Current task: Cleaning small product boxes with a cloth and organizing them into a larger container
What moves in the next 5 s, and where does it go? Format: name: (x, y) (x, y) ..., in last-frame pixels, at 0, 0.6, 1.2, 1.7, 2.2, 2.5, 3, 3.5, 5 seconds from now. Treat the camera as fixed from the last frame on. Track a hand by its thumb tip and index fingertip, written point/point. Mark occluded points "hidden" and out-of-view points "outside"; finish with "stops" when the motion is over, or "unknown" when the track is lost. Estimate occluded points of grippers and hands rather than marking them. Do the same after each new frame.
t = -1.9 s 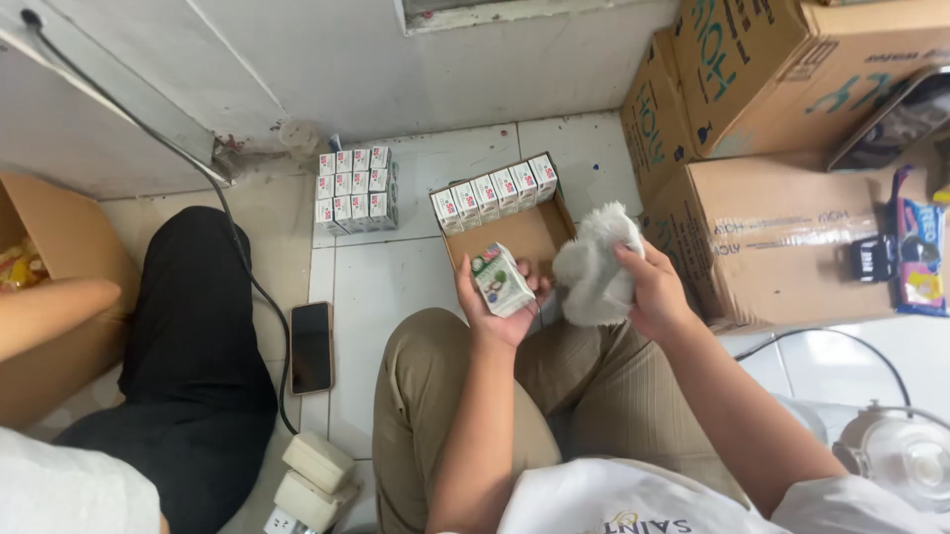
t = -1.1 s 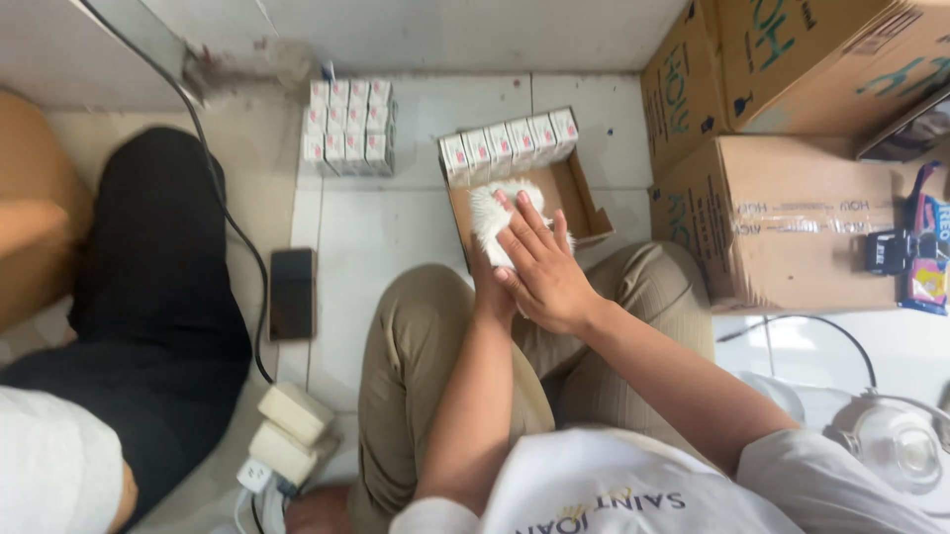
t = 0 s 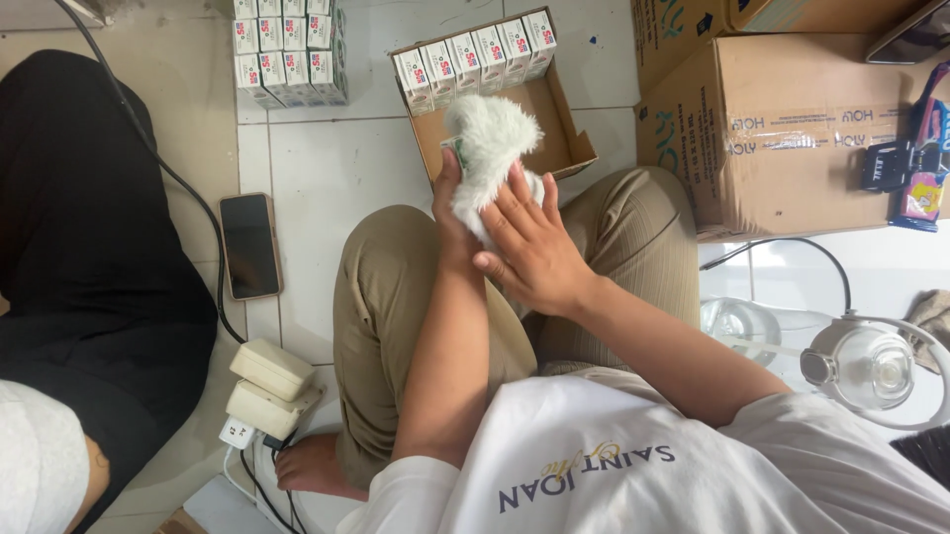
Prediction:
small green and white carton: (466, 166) (476, 174) (484, 181) (473, 179) (468, 174) (462, 171) (487, 176) (466, 174) hidden
fluffy white cloth: (490, 160) (503, 156) (510, 148) (495, 146) (493, 153) (484, 152) (506, 135) (491, 153) (490, 158)
left hand: (449, 155)/(495, 138) (481, 164)/(501, 187) (481, 158)/(495, 173) (471, 151)/(489, 175) (462, 147)/(478, 170) (448, 152)/(478, 163) (481, 150)/(498, 175) (457, 142)/(479, 171) (455, 148)/(485, 172)
right hand: (474, 260)/(477, 199) (468, 249)/(488, 174) (476, 235)/(498, 163) (472, 236)/(489, 170) (478, 248)/(490, 192) (460, 255)/(475, 194) (473, 222)/(498, 154) (473, 247)/(491, 191) (466, 250)/(484, 196)

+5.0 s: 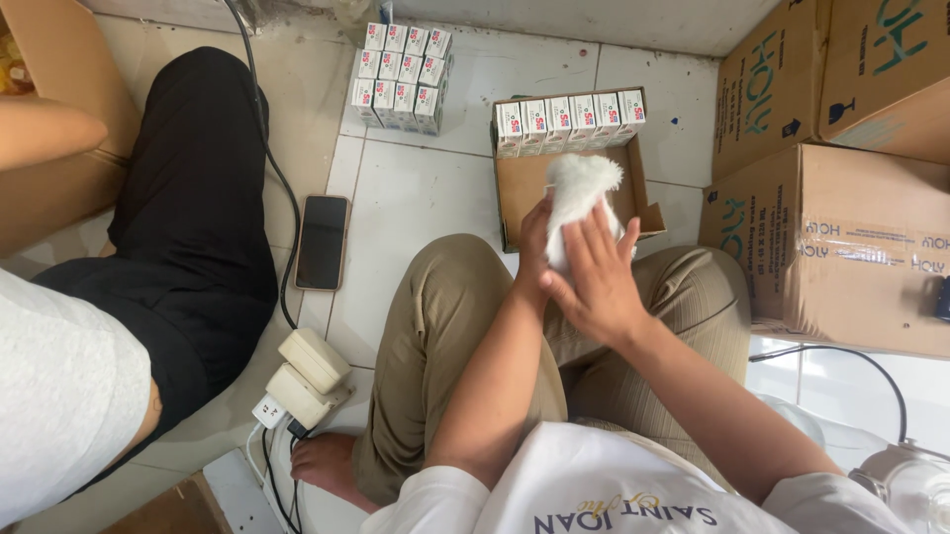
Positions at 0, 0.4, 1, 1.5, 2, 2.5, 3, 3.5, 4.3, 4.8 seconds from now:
small green and white carton: hidden hidden hidden (555, 205) (568, 216) (566, 207) (565, 219) (577, 248) (564, 225) (556, 211)
fluffy white cloth: (579, 197) (585, 195) (582, 188) (579, 205) (597, 179) (601, 213) (596, 205) (589, 201) (567, 185) (574, 200)
left hand: (553, 182)/(575, 209) (563, 197)/(580, 210) (561, 186)/(578, 208) (555, 170)/(567, 198) (559, 183)/(578, 202) (547, 180)/(572, 184) (563, 191)/(579, 204) (582, 214)/(591, 225) (534, 186)/(551, 201) (547, 175)/(564, 198)
right hand: (538, 278)/(563, 232) (545, 265)/(567, 210) (542, 260)/(563, 218) (531, 301)/(559, 244) (572, 223)/(583, 176) (573, 272)/(579, 246) (561, 263)/(577, 226) (582, 220)/(581, 194) (557, 247)/(555, 213) (561, 271)/(557, 250)

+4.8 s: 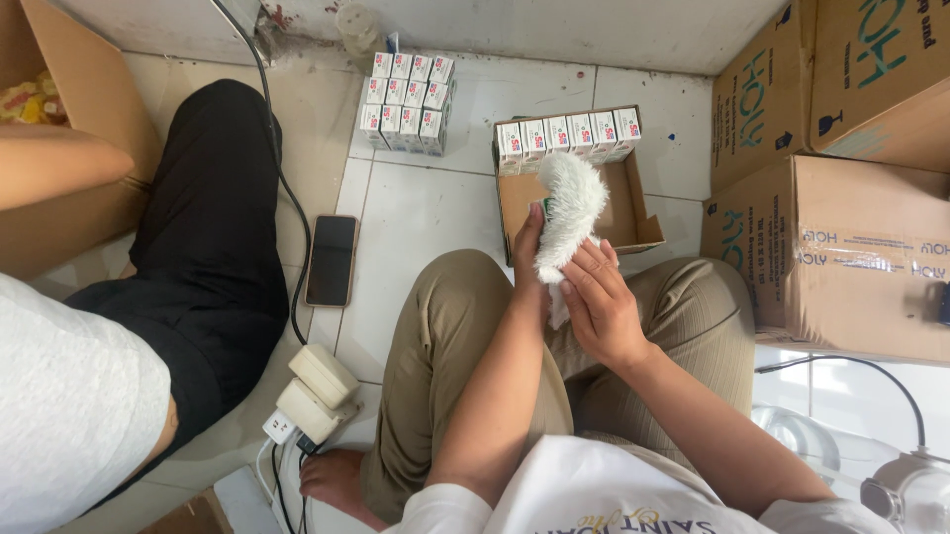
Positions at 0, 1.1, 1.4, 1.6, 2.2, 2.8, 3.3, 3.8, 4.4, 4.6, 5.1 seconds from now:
small green and white carton: (554, 225) (558, 231) (559, 232) (551, 228) (561, 231) (564, 218) (566, 227) (579, 232) (571, 215) (572, 229) (575, 235)
fluffy white cloth: (570, 215) (566, 211) (581, 213) (577, 219) (593, 192) (634, 257) (606, 218) (618, 198) (620, 220) (606, 211) (614, 206)
left hand: (544, 192)/(562, 213) (551, 208)/(570, 219) (557, 209)/(570, 219) (539, 207)/(550, 213) (563, 208)/(578, 220) (529, 193)/(552, 194) (548, 218)/(563, 210) (558, 213)/(586, 193) (552, 204)/(565, 210) (565, 217)/(572, 221) (563, 217)/(575, 193)
right hand: (560, 283)/(556, 264) (568, 236)/(560, 202) (571, 263)/(562, 229) (555, 274)/(555, 260) (557, 253)/(574, 207) (686, 244)/(659, 236) (594, 260)/(584, 226) (623, 207)/(612, 190) (647, 212)/(619, 200) (596, 236)/(589, 197) (637, 196)/(622, 189)

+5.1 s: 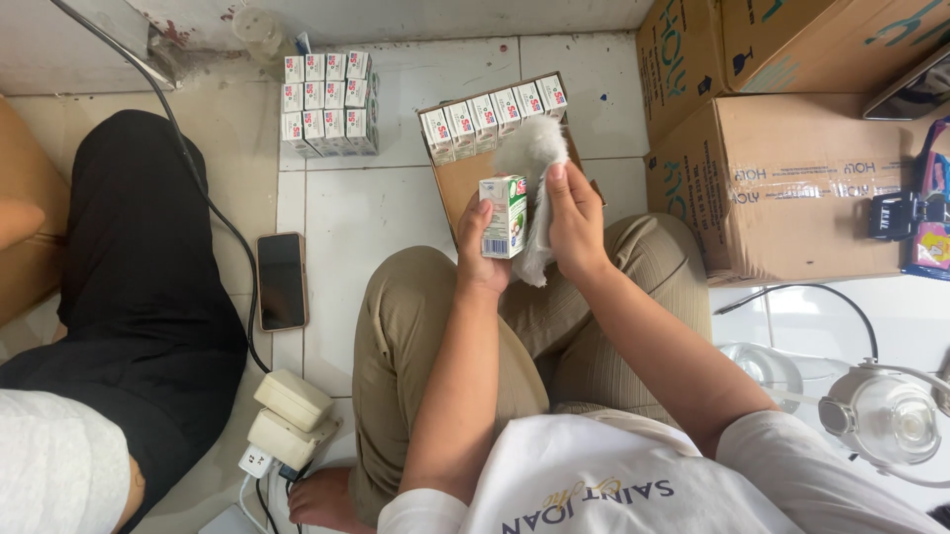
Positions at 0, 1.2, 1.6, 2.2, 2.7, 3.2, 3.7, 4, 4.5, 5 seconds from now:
small green and white carton: (503, 217) (503, 216) (504, 216) (504, 214) (501, 210) (485, 205) (498, 213) (500, 214) (493, 208) (503, 208)
fluffy white cloth: (537, 181) (520, 179) (521, 177) (515, 209) (510, 232) (508, 247) (521, 225) (521, 231) (518, 243) (519, 218)
left hand: (486, 200)/(497, 175) (480, 196)/(478, 182) (478, 195)/(478, 180) (476, 191)/(475, 181) (473, 191)/(473, 181) (460, 190)/(460, 178) (472, 192)/(470, 177) (473, 194)/(474, 179) (468, 189)/(467, 174) (475, 185)/(476, 177)
right hand: (557, 168)/(543, 163) (535, 189)/(521, 187) (533, 192)/(523, 191) (530, 216)/(508, 212) (528, 244)/(508, 233) (528, 258)/(501, 247) (539, 239)/(514, 229) (535, 238)/(508, 223) (541, 246)/(509, 240) (534, 221)/(506, 211)

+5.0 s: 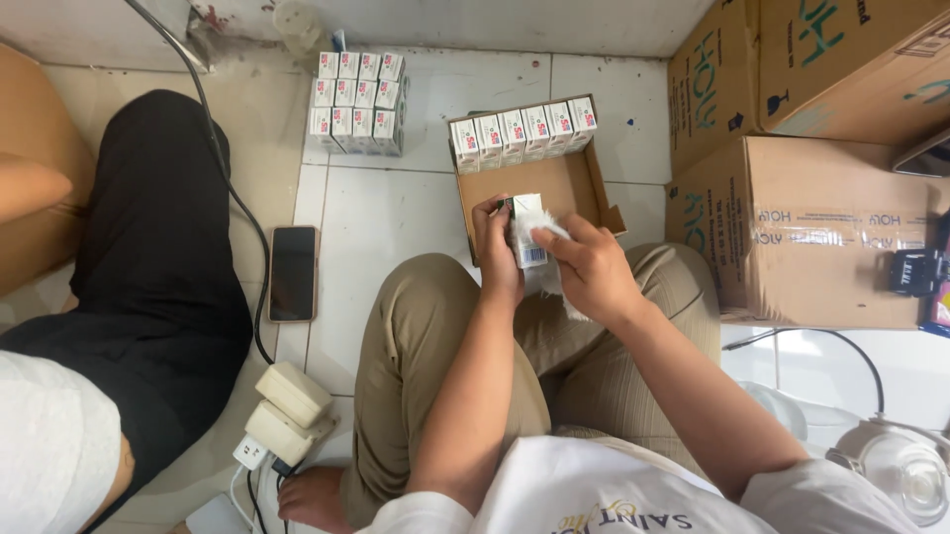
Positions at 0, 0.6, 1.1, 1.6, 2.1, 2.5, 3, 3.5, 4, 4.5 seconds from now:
small green and white carton: (527, 230) (525, 222) (519, 213) (525, 230) (530, 221) (539, 244) (533, 236) (529, 233) hidden hidden
fluffy white cloth: (543, 242) (535, 206) (569, 275) (585, 249) (592, 233) (561, 239) (549, 212) (549, 244) (549, 244) (554, 238)
left hand: (501, 205)/(502, 197) (513, 199)/(506, 194) (498, 183)/(497, 176) (527, 213)/(514, 195) (539, 224)/(519, 184) (563, 240)/(549, 194) (535, 222)/(512, 186) (547, 255)/(516, 202) (507, 232)/(504, 202) (522, 239)/(512, 202)
right hand: (558, 246)/(531, 234) (556, 226)/(528, 203) (595, 270)/(558, 252) (627, 224)/(609, 196) (611, 238)/(604, 211) (547, 235)/(550, 197) (574, 219)/(528, 200) (573, 206)/(554, 220) (524, 243)/(532, 209) (572, 193)/(555, 225)

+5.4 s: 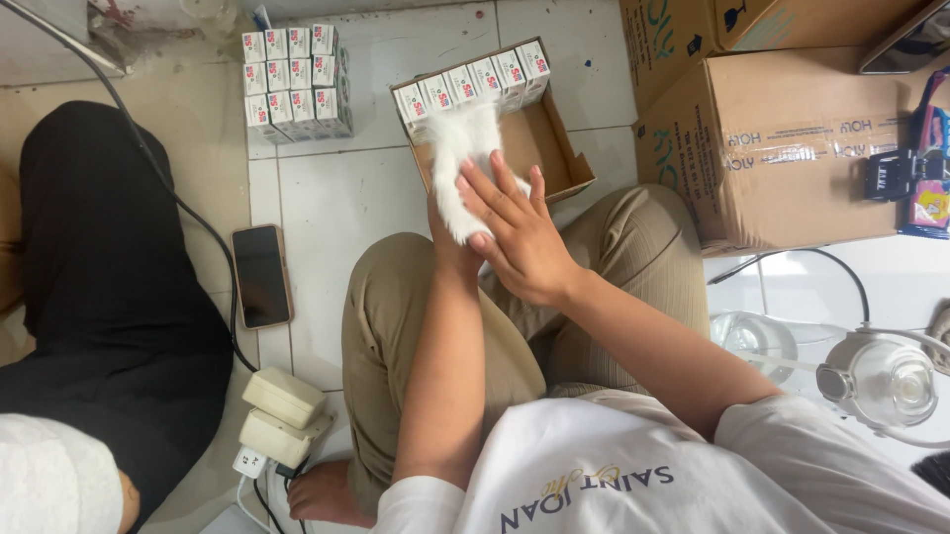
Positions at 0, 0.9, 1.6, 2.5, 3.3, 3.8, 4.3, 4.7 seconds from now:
small green and white carton: hidden (453, 174) hidden (454, 172) (476, 183) (461, 175) stops
fluffy white cloth: (466, 166) (537, 214) (496, 162) (478, 200) (501, 180) (485, 209) (476, 189) (557, 201)
left hand: (437, 173)/(475, 156) (402, 162)/(449, 154) (469, 163)/(495, 165) (422, 161)/(460, 152) (452, 156)/(489, 161) (412, 165)/(468, 148) (422, 163)/(475, 143) (426, 156)/(456, 130)
right hand: (475, 236)/(458, 183) (563, 191)/(534, 198) (499, 188)/(488, 141) (488, 250)/(473, 208) (499, 221)/(490, 179) (494, 257)/(481, 217) (480, 243)/(467, 197) (582, 179)/(552, 186)

